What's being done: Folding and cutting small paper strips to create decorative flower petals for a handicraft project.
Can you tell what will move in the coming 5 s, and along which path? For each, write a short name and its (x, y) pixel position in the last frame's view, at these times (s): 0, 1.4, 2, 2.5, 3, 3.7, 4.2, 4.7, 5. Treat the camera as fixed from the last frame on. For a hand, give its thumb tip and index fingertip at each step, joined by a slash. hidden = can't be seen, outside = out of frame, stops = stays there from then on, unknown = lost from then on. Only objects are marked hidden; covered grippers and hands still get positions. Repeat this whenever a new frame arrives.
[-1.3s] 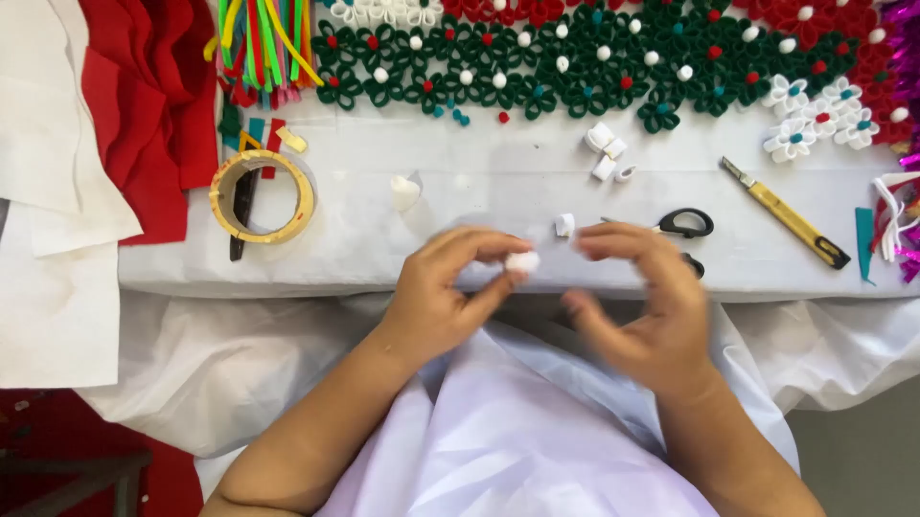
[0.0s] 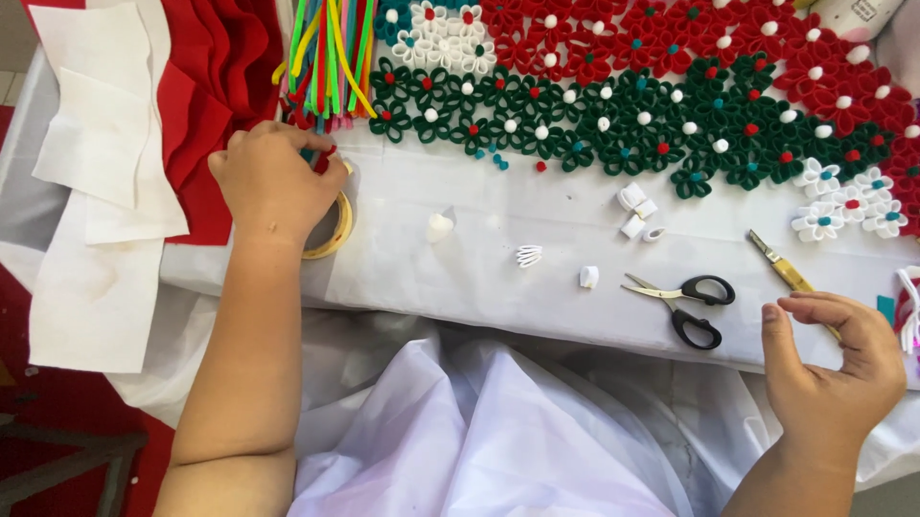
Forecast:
pale yellow tape strip: hidden (567, 339) (580, 350) (588, 366) (615, 379) (582, 365) (599, 395) (612, 380) (574, 374)
black-handled scissors: (670, 296) (670, 296) (682, 301) (805, 364) (716, 429) (685, 374) (691, 372) (720, 397) (662, 397)
left hand: (336, 158)/(330, 149) (540, 327)/(541, 307) (567, 358)/(561, 329) (585, 378)/(573, 331) (600, 393)/(589, 352) (585, 375)/(561, 304) (592, 409)/(583, 303) (611, 392)/(603, 381) (586, 371)/(579, 375)
right hand: (778, 300)/(793, 314) (712, 350)/(719, 325) (699, 351)/(718, 306) (708, 374)/(844, 351) (634, 394)/(733, 392) (604, 390)/(664, 360) (601, 398)/(680, 346) (625, 387)/(703, 368) (613, 424)/(639, 355)

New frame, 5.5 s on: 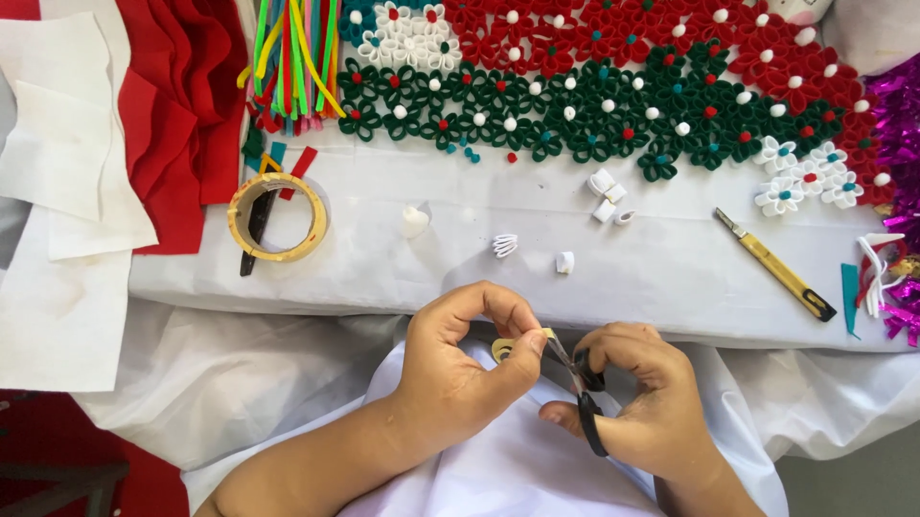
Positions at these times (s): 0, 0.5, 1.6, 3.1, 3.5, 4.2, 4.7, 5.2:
pale yellow tape strip: (515, 345) (513, 351) (557, 395) (550, 333) (546, 340) (547, 338) hidden hidden
black-handled scissors: (576, 376) (574, 375) (591, 374) (594, 367) (592, 367) (599, 368) (620, 366) (622, 388)
left hand: (537, 336)/(529, 342) (539, 340)/(533, 343) (557, 407)/(567, 329) (544, 342)/(508, 236) (542, 351)/(517, 247) (544, 354)/(509, 244) (564, 439)/(590, 316) (555, 436)/(596, 324)
right hand: (537, 416)/(603, 389) (535, 409)/(598, 390) (555, 397)/(623, 395) (567, 412)/(639, 381) (570, 404)/(641, 384) (580, 392)/(657, 388) (582, 391)/(663, 387) (641, 452)/(646, 429)

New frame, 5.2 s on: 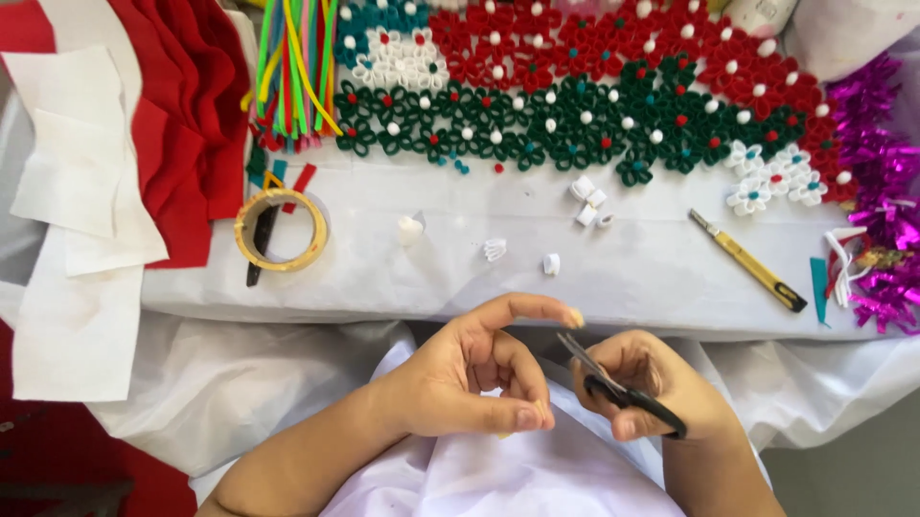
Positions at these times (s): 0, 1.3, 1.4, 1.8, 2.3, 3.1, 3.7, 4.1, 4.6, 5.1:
pale yellow tape strip: hidden (527, 287) (524, 285) (524, 291) (534, 290) (546, 364) (539, 317) (534, 300) (534, 297) (535, 283)
black-handled scissors: (601, 378) (588, 328) (589, 320) (579, 325) (583, 324) (598, 301) (600, 346) (587, 331) (590, 327) (588, 317)
left hand: (537, 420)/(573, 320) (523, 296)/(480, 174) (520, 296)/(484, 178) (519, 300)/(491, 191) (525, 303)/(497, 195) (543, 370)/(568, 246) (535, 328)/(519, 200) (531, 308)/(500, 195) (528, 306)/(489, 188) (530, 295)/(492, 183)
right hand: (615, 432)/(625, 416) (564, 370)/(635, 341) (562, 359)/(634, 336) (546, 361)/(626, 345) (551, 361)/(628, 348) (561, 331)/(635, 327) (574, 392)/(635, 345) (562, 383)/(634, 342) (565, 369)/(642, 343) (565, 355)/(639, 335)

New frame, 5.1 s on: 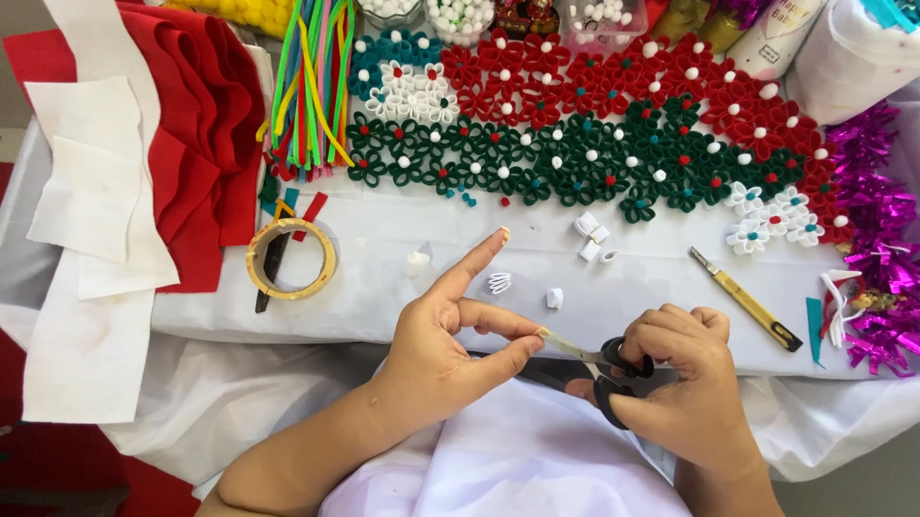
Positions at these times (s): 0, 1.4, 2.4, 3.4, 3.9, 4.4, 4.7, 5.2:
pale yellow tape strip: (542, 332) (547, 331) hidden (545, 360) (523, 359) (515, 367) (515, 366) (523, 378)
black-handled scissors: (591, 359) (592, 357) (605, 373) (603, 375) (588, 378) (582, 378) (581, 378) (598, 369)
left hand: (537, 345)/(502, 231) (542, 340)/(526, 259) (544, 431)/(584, 324) (536, 366)/(501, 236) (524, 362)/(507, 248) (517, 371)/(514, 256) (516, 370)/(516, 257) (528, 379)/(530, 262)
right hand: (568, 396)/(640, 380) (568, 381)/(644, 375) (608, 426)/(623, 404) (577, 416)/(653, 395) (563, 423)/(636, 400) (561, 421)/(635, 400) (561, 416)/(633, 400) (566, 400)/(642, 397)

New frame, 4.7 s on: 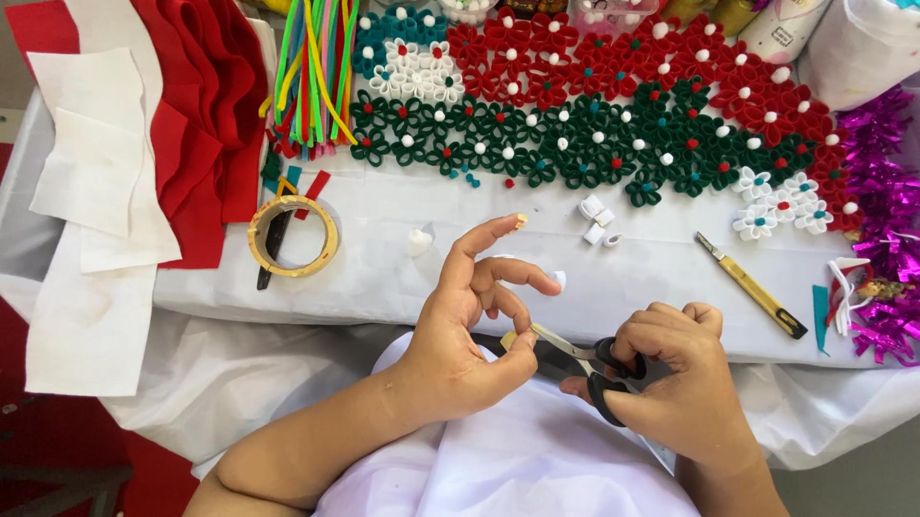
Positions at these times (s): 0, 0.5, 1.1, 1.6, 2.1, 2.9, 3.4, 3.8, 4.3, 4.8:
pale yellow tape strip: (517, 337) (525, 351) (537, 392) (537, 358) (521, 342) (519, 345) (526, 413) (521, 419) (530, 350) (518, 346)
black-handled scissors: (584, 356) (601, 347) (607, 355) (601, 382) (578, 365) (581, 366) (605, 345) (607, 369) (591, 374) (583, 371)
left hand: (519, 343)/(521, 228) (530, 352)/(534, 234) (538, 391)/(581, 320) (541, 362)/(556, 254) (517, 347)/(528, 249) (517, 349)/(528, 251) (528, 417)/(588, 293) (526, 424)/(596, 321) (532, 357)/(524, 230) (527, 351)/(521, 238)
right hand: (563, 394)/(636, 379) (568, 378)/(645, 375) (578, 386)/(642, 369) (592, 429)/(631, 394) (561, 417)/(626, 381) (560, 404)/(637, 384) (572, 377)/(649, 367) (586, 412)/(636, 388) (573, 425)/(641, 383) (561, 419)/(633, 388)

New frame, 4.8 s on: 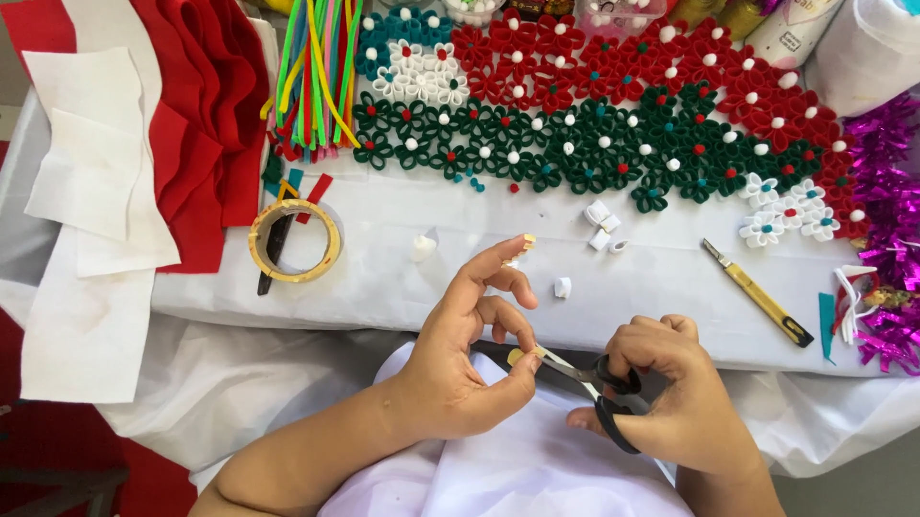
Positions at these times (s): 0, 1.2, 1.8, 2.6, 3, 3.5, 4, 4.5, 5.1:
pale yellow tape strip: (523, 355) (526, 351) hidden hidden (556, 416) (548, 393) (541, 372) (535, 353) (550, 359)
black-handled scissors: (586, 378) (592, 372) (604, 360) (604, 391) (608, 374) (603, 374) (600, 391) (590, 371) (599, 385)
left hand: (532, 360)/(526, 245) (533, 355)/(524, 250) (546, 430)/(590, 307) (550, 391)/(549, 256) (557, 422)/(595, 305) (544, 437)/(601, 339) (553, 389)/(555, 265) (543, 359)/(519, 249) (552, 370)/(518, 255)
right hand: (565, 427)/(637, 396) (571, 408)/(649, 393) (572, 390)/(646, 384) (592, 443)/(643, 396) (582, 418)/(645, 380) (622, 424)/(562, 371) (587, 442)/(629, 390) (567, 417)/(639, 386) (577, 434)/(649, 401)

